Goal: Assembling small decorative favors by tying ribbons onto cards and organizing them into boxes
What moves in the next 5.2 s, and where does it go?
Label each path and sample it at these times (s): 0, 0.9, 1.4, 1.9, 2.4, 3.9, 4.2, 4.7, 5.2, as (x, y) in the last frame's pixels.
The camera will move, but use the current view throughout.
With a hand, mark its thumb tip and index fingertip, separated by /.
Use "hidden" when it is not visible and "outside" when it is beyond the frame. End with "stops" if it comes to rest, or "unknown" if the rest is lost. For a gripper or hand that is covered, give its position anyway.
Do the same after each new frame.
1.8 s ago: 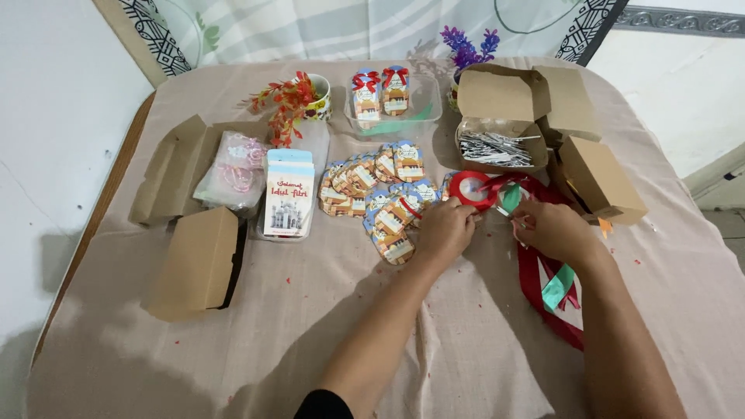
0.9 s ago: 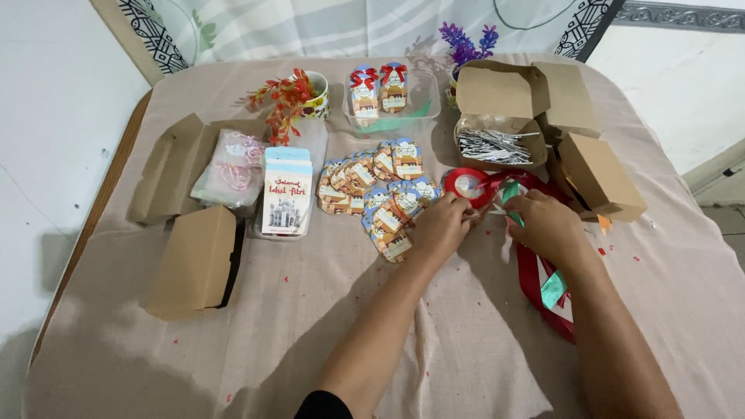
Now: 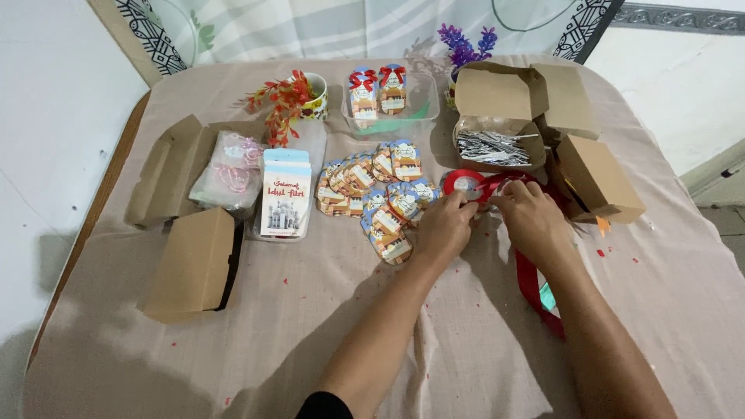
short thin red ribbon piece: (406, 218) (406, 212) (408, 212) (405, 206) (394, 200) (391, 200) (391, 193) (379, 202) (380, 201)
small pink-handled scissors: (496, 203) (494, 203) (493, 204) (491, 206) (482, 245) hidden hidden (477, 245) (477, 245)
left hand: (465, 218)/(474, 208) (466, 213)/(473, 208) (467, 213)/(475, 208) (474, 198)/(475, 199) (405, 153)/(409, 146) (369, 201)/(378, 196) (360, 203)/(368, 192) (381, 207)/(383, 205) (386, 205)/(383, 202)
right hand: (507, 214)/(493, 203) (507, 213)/(490, 213) (509, 214)/(488, 211) (511, 209)/(499, 205) (493, 253)/(489, 246) (416, 200)/(411, 204) (418, 192)/(412, 199) (393, 207)/(387, 196) (397, 207)/(387, 202)

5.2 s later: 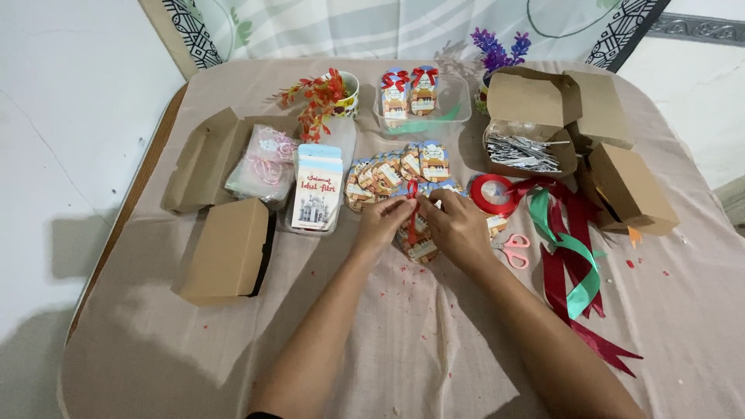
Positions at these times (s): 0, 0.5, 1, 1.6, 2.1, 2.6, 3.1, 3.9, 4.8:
short thin red ribbon piece: (412, 200) (406, 202) (411, 201) (417, 202) (425, 203) (424, 204) (423, 203) (425, 207) (420, 212)
left hand: (418, 204)/(414, 201) (404, 199)/(406, 200) (411, 205)/(410, 198) (417, 206)/(409, 195) (414, 210)/(415, 204) (415, 208)/(414, 208) (414, 208)/(415, 204) (423, 213)/(419, 212) (413, 213)/(416, 215)
right hand: (429, 207)/(419, 201) (420, 200)/(409, 201) (405, 212)/(409, 208) (411, 213)/(415, 208) (417, 208)/(422, 206) (414, 212)/(419, 212) (413, 210)/(419, 205) (418, 213)/(423, 207) (426, 209)/(422, 199)

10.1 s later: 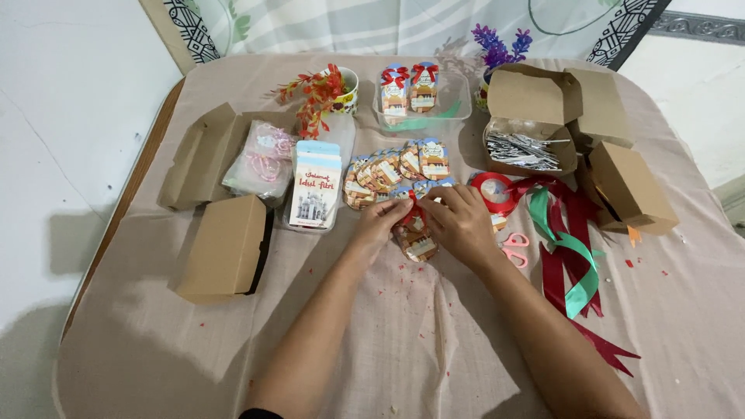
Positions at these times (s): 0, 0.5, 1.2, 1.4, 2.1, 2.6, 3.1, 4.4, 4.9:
right hand: (427, 205)/(421, 205) (436, 201)/(420, 194) (411, 212)/(416, 196) (416, 216)/(417, 198) (417, 217)/(417, 198) (423, 205)/(423, 200) (421, 201)/(422, 196) (438, 194)/(434, 193) (494, 168)/(493, 166)

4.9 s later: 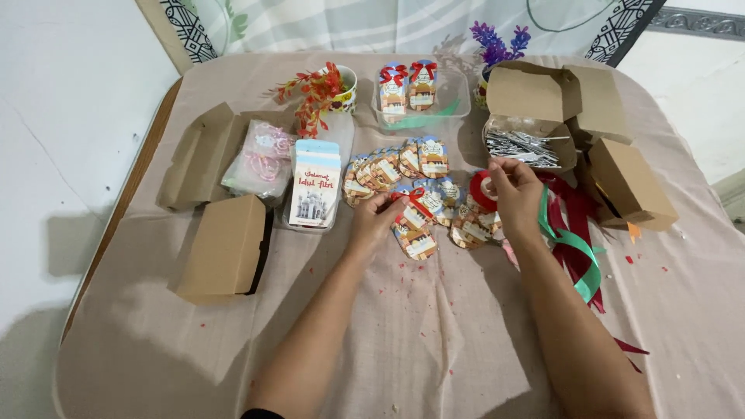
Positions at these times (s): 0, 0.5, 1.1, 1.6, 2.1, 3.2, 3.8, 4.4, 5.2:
short thin red ribbon piece: (412, 198) (412, 202) (413, 205) (413, 205) (408, 200) (401, 193) (400, 193) (392, 192) (388, 197)
silver twist tie: hidden hidden hidden (530, 123) hidden (401, 188) stops
left hand: (407, 203)/(405, 206) (410, 205)/(407, 208) (410, 210)/(410, 211) (411, 210)/(408, 211) (405, 205)/(404, 206) (399, 194)/(396, 197) (397, 192)/(393, 195) (391, 192)/(389, 198) (398, 199)/(395, 202)
right hand: (493, 166)/(493, 164) (532, 138)/(531, 143) (505, 145)/(509, 143) (546, 103)/(548, 105) (459, 149)/(459, 126) (409, 197)/(412, 182) (399, 200)/(411, 189) (416, 188)/(413, 175) (404, 199)/(399, 195)

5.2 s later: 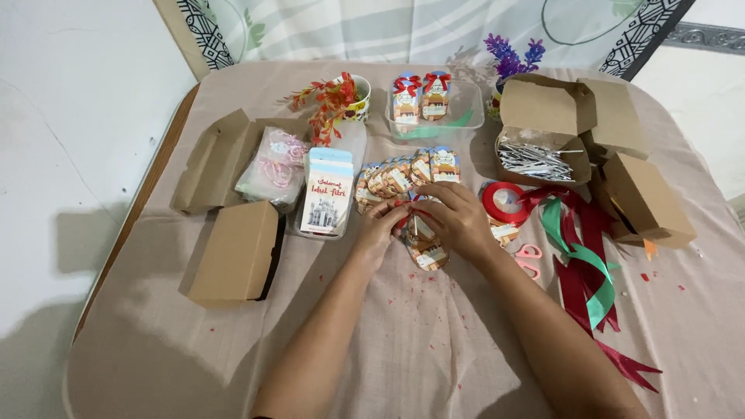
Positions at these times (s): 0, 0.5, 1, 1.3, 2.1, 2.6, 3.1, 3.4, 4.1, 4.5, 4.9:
short thin red ribbon piece: (402, 207) (402, 209) (403, 212) (403, 212) (405, 208) (416, 205) (404, 203) (405, 205) (409, 209) stops

